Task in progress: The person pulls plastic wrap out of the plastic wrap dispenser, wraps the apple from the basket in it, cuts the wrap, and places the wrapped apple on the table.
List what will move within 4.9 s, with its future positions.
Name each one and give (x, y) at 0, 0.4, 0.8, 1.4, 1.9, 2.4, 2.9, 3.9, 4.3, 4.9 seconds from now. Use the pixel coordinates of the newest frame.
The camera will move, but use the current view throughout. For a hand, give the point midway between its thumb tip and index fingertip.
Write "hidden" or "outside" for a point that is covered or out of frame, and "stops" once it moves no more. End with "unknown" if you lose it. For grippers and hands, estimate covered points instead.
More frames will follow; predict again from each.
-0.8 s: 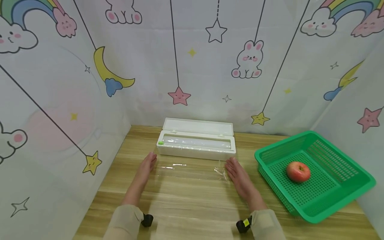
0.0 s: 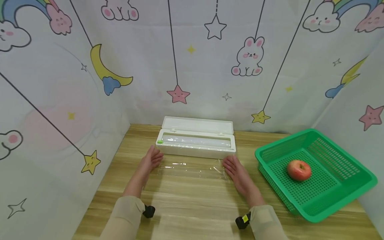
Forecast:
clear plastic wrap sheet: (191, 167) (192, 167) (192, 163) (193, 159) (195, 152) (194, 145) (193, 149) (192, 153) (192, 155) (192, 160)
left hand: (154, 148) (159, 151) (160, 150) (159, 143) (159, 135) (157, 133) (154, 136) (151, 140) (151, 144) (149, 150)
right hand: (226, 156) (224, 156) (221, 156) (221, 151) (223, 142) (225, 139) (227, 140) (228, 142) (228, 145) (230, 150)

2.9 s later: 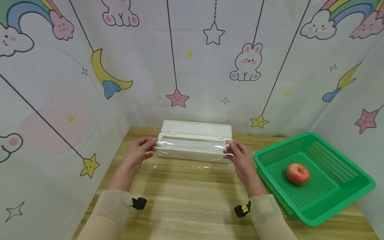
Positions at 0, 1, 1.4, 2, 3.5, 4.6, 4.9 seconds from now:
clear plastic wrap sheet: (192, 152) (191, 156) (191, 158) (191, 163) (190, 173) (193, 139) (192, 140)
left hand: (154, 139) (151, 144) (150, 147) (148, 153) (146, 169) (148, 126) (145, 128)
right hand: (225, 143) (227, 146) (227, 148) (228, 154) (231, 168) (233, 126) (234, 127)

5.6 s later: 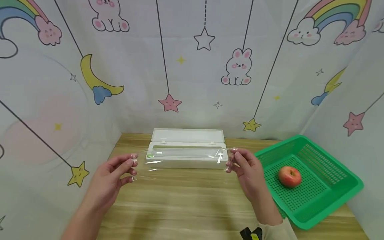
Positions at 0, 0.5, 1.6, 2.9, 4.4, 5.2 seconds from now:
clear plastic wrap sheet: (185, 163) (184, 194) (184, 201) stops
left hand: (132, 158) (133, 193) (142, 217) (140, 200) (182, 160) (192, 167)
right hand: (229, 152) (229, 187) (221, 219) (230, 204) (254, 168) (278, 161)

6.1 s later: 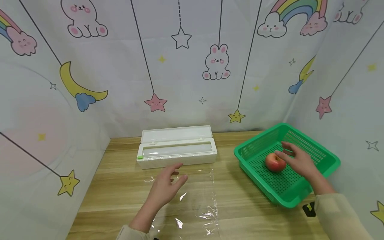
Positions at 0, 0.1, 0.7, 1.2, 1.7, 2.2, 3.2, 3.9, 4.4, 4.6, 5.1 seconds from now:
red apple: (275, 162) (275, 162) (275, 162) (271, 160) (271, 161) (271, 161) (264, 145) (239, 148) (225, 154) (220, 156) (209, 161)
left hand: (182, 169) (182, 169) (181, 172) (177, 168) (179, 169) (178, 170) (178, 169) (176, 169) (174, 170) (176, 170) (181, 168)
right hand: (275, 147) (275, 147) (273, 152) (267, 155) (268, 157) (268, 157) (261, 144) (236, 147) (222, 152) (217, 155) (205, 160)

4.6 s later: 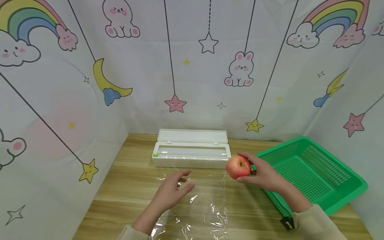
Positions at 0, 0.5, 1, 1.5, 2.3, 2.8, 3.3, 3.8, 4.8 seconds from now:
red apple: (238, 167) (226, 171) (216, 174) (212, 175) (209, 177) (202, 180) (194, 185) (187, 193) (184, 201)
left hand: (190, 176) (196, 175) (197, 176) (200, 177) (199, 177) (192, 180) (184, 186) (177, 193) (175, 201)
right hand: (234, 165) (221, 169) (211, 172) (208, 173) (205, 175) (197, 178) (190, 183) (182, 190) (179, 197)

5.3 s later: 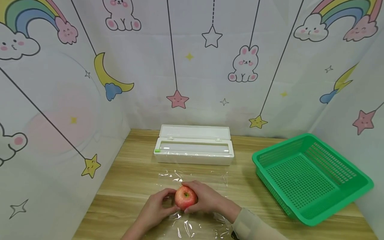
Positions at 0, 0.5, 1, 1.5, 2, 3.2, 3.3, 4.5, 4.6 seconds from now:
left hand: (177, 199) (177, 199) (177, 199) (173, 197) (161, 200) (140, 220) (140, 221) (144, 226) (145, 226)
right hand: (181, 195) (181, 195) (181, 194) (187, 192) (196, 193) (218, 218) (220, 219) (230, 230) (231, 231)

